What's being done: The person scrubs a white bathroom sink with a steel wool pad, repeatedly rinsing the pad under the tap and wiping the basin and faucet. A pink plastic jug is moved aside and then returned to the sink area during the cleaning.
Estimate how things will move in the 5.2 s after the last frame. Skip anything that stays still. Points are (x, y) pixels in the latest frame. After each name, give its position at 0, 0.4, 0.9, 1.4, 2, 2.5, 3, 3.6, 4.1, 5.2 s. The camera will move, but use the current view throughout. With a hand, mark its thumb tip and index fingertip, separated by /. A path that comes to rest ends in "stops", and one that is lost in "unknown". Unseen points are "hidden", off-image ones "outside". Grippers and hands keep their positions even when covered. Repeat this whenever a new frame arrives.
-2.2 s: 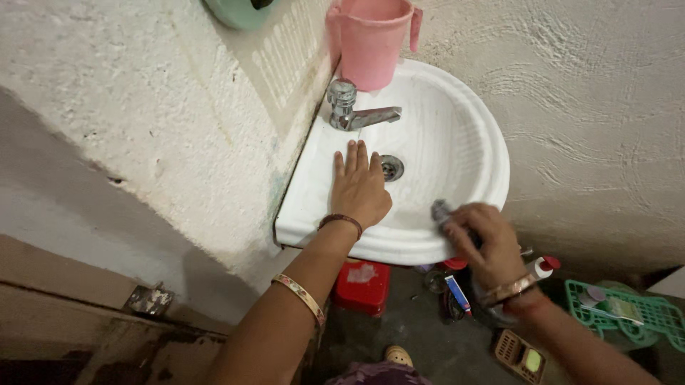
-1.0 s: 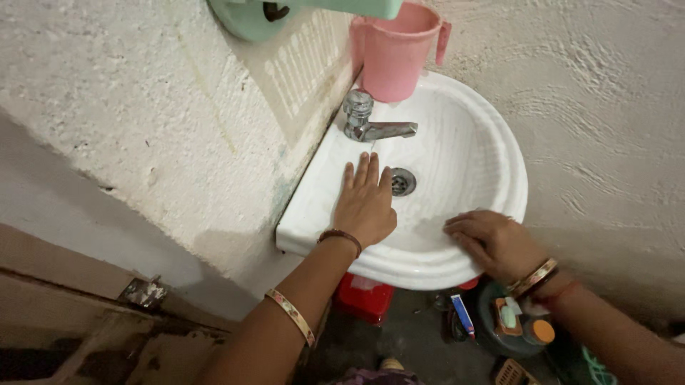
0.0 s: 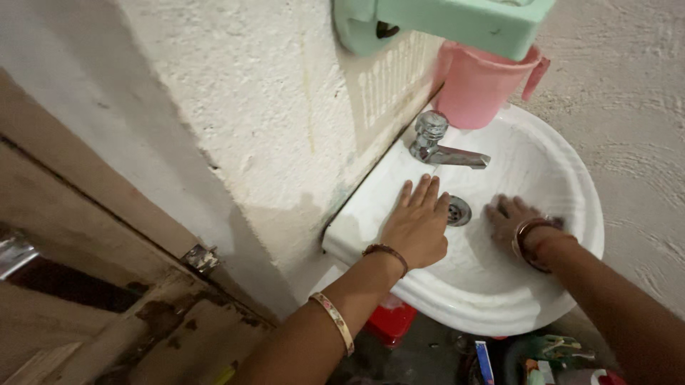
grey steel wool pad: (503, 212) (457, 270) (512, 211) (458, 214) (459, 214) (457, 217) hidden hidden hidden hidden
right hand: (494, 232)/(488, 206) (461, 276)/(440, 247) (514, 220)/(507, 212) (450, 220)/(445, 213) (462, 215)/(454, 207) (458, 216)/(454, 210) (451, 214)/(455, 216) (445, 215)/(451, 215) (461, 214)/(459, 209) (456, 216)/(454, 209)

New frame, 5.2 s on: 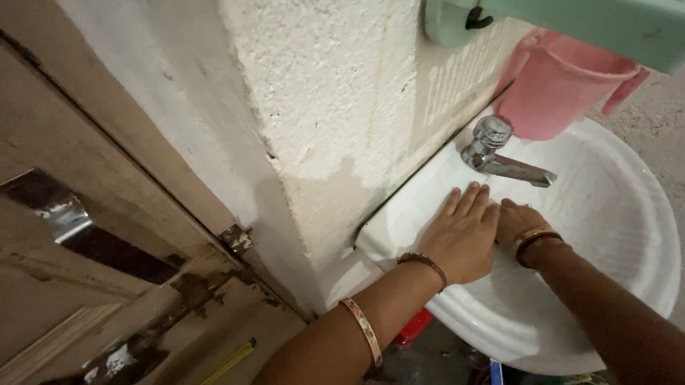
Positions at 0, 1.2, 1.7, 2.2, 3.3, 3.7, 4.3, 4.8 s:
grey steel wool pad: hidden hidden (531, 240) hidden (474, 273) (425, 220) (423, 189) (453, 270)
left hand: (485, 242)/(490, 200) (480, 241)/(486, 201) (482, 242)/(490, 203) (480, 243)/(487, 203) (476, 220)/(489, 191) (407, 205)/(415, 174) (406, 224)/(412, 193) (446, 245)/(447, 212)
right hand: (493, 228)/(492, 220) (486, 219)/(492, 224) (533, 250)/(530, 245) (475, 235)/(469, 221) (458, 268)/(455, 250) (419, 229)/(415, 210) (417, 224)/(417, 194) (459, 300)/(445, 273)

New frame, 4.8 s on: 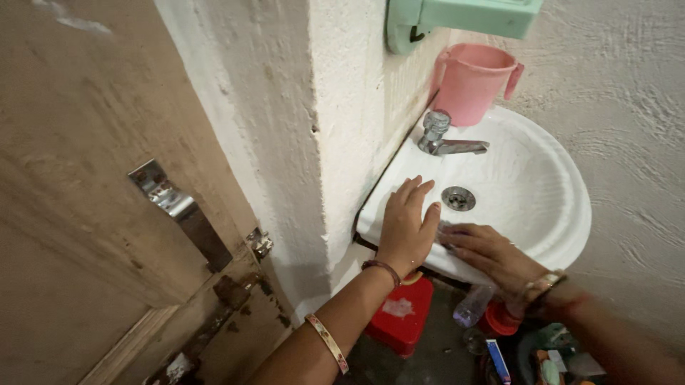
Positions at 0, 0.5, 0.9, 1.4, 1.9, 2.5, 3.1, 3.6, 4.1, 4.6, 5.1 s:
grey steel wool pad: (445, 232) (515, 238) (507, 238) (489, 190) (516, 121) (525, 122) (574, 168) (581, 220) (577, 182) (534, 137) (517, 182)
left hand: (436, 207)/(431, 184) (468, 226)/(463, 194) (482, 216)/(475, 183) (484, 190)/(481, 150) (492, 174)/(498, 134) (490, 174)/(497, 135) (488, 180)/(496, 139) (489, 184)/(497, 142) (488, 185)/(497, 140) stops
right hand: (457, 253)/(439, 237) (519, 244)/(509, 244) (510, 242)/(501, 240) (489, 219)/(477, 200) (529, 144)/(509, 125) (528, 140)/(522, 119) (544, 193)/(564, 163) (525, 241)/(567, 217) (541, 212)/(567, 174) (521, 174)/(526, 139) (473, 204)/(468, 172)

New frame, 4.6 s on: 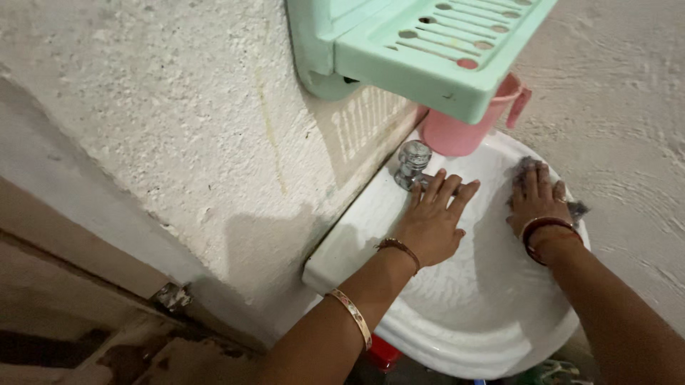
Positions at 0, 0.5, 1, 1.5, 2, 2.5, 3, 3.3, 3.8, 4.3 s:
grey steel wool pad: (530, 175) (505, 224) (479, 229) (479, 243) (481, 228) (447, 252) (411, 278) (425, 227) (429, 219) (437, 216)
left hand: (460, 232)/(474, 182) (460, 232)/(476, 182) (438, 222)/(470, 182) (437, 221)/(470, 184) (433, 219)/(467, 181) (433, 216)/(463, 178) (404, 221)/(410, 193) (403, 224)/(411, 199) (405, 226)/(415, 200) (407, 227)/(413, 204)
right hand: (510, 217)/(521, 177) (451, 243)/(452, 203) (487, 240)/(472, 229) (427, 234)/(423, 219) (436, 240)/(436, 232) (429, 273)/(426, 258) (406, 275)/(405, 253) (430, 225)/(428, 202) (429, 216)/(429, 192) (432, 237)/(441, 212)

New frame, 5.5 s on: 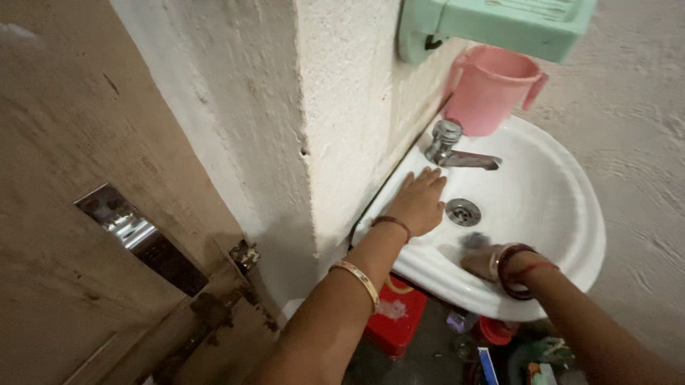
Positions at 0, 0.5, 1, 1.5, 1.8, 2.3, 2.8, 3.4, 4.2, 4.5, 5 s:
grey steel wool pad: (475, 245) (469, 260) (425, 245) (423, 164) (425, 180) (429, 211) (434, 250) (554, 255) (552, 254) (499, 219) (476, 163)
left hand: (442, 205)/(443, 179) (433, 219)/(437, 188) (431, 198)/(432, 185) (434, 196)/(426, 172) (434, 197)/(424, 174) (433, 195)/(424, 173) (445, 222)/(428, 196) (528, 287)/(495, 241) (528, 258)/(508, 228) (489, 220)/(477, 195) (462, 202)/(442, 167)
right hand: (467, 261)/(475, 266) (486, 284)/(464, 257) (432, 268)/(415, 240) (413, 201)/(406, 176) (408, 214)/(403, 188) (403, 224)/(402, 199) (434, 294)/(423, 257) (553, 284)/(544, 262) (501, 274)/(497, 268) (515, 211)/(499, 212) (483, 170)/(474, 156)

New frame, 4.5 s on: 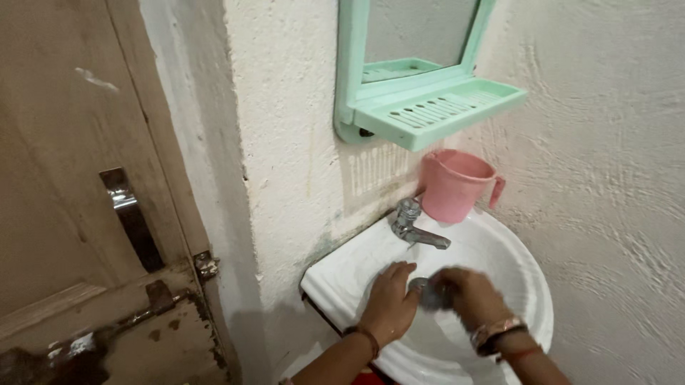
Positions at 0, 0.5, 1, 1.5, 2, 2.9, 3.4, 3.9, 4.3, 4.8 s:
grey steel wool pad: (433, 294) (425, 243) (426, 243) (415, 238) (413, 236) (419, 244) (414, 237) (413, 239) (411, 236) (419, 243)
left hand: (416, 289)/(414, 266) (410, 275)/(400, 242) stops
right hand: (448, 290)/(434, 288) (431, 249)/(425, 236) (426, 244)/(431, 245) (418, 239)/(420, 238) (417, 238)/(422, 235) (426, 241)/(431, 248) (406, 237)/(427, 231) (408, 244)/(430, 244) (405, 236)/(429, 238) (413, 241)/(429, 246)

